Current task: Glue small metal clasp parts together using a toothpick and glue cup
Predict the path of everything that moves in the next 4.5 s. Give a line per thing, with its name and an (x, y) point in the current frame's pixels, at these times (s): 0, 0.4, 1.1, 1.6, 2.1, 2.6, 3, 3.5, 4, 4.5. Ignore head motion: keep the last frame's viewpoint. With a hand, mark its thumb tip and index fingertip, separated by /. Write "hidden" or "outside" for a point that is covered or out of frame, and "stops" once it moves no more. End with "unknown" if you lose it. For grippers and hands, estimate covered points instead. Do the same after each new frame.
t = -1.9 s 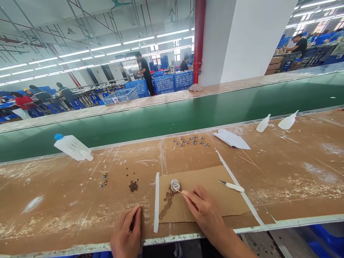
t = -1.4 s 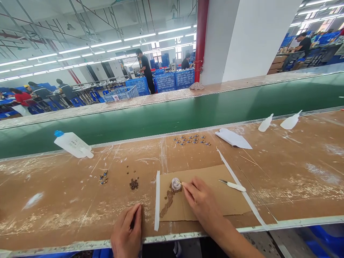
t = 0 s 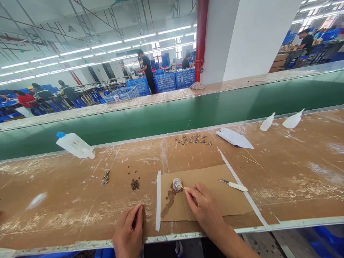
right hand: (189, 190)/(185, 192) (186, 193)/(182, 198) (191, 191)/(186, 192) (187, 188)/(183, 192) (190, 189)/(186, 192) (188, 189)/(184, 192) (187, 191)/(184, 194) (186, 192)/(186, 201) (185, 190)/(185, 196) (186, 192)/(182, 197)

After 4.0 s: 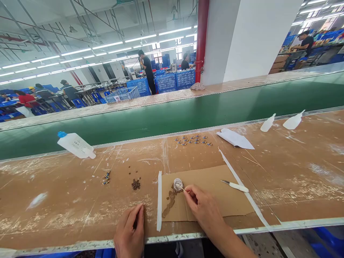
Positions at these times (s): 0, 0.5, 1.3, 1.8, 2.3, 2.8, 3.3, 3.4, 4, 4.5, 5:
thin wooden toothpick: (183, 189) (183, 189) (181, 192) (185, 191) (186, 184) (182, 189) (181, 192) (182, 191) (186, 181) (182, 183) (182, 188)
right hand: (186, 191)/(186, 196) (188, 192)/(183, 197) (185, 193)/(184, 203) (191, 191)/(190, 199) (191, 185)/(189, 188) (185, 189)/(183, 192) (189, 194)/(184, 196) (190, 192)/(186, 195) (192, 182)/(190, 185) (186, 184)/(185, 188) (187, 189)/(184, 192)

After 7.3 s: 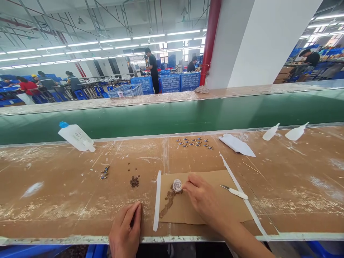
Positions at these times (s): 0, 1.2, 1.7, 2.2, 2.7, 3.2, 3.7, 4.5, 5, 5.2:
right hand: (189, 185)/(186, 194) (187, 189)/(183, 196) (191, 191)/(188, 195) (195, 189)/(193, 193) (188, 188)/(187, 195) (195, 186)/(194, 193) (194, 186)/(191, 189) (189, 190)/(187, 192) stops

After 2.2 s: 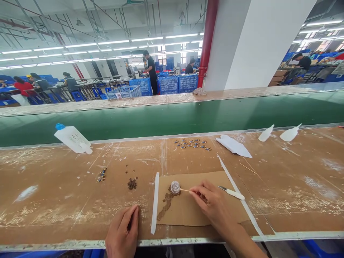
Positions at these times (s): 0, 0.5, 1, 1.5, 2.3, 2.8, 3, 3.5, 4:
thin wooden toothpick: (185, 190) (181, 191) (186, 188) (184, 187) (181, 190) (182, 190) (180, 190) (177, 193) (180, 196)
right hand: (193, 190)/(191, 194) (186, 190)/(185, 196) (193, 188)/(192, 195) (191, 188)/(188, 190) (187, 191)/(185, 194) (187, 190)/(184, 195) (185, 190)/(183, 194) (184, 193)/(182, 197) (188, 196)/(188, 201)

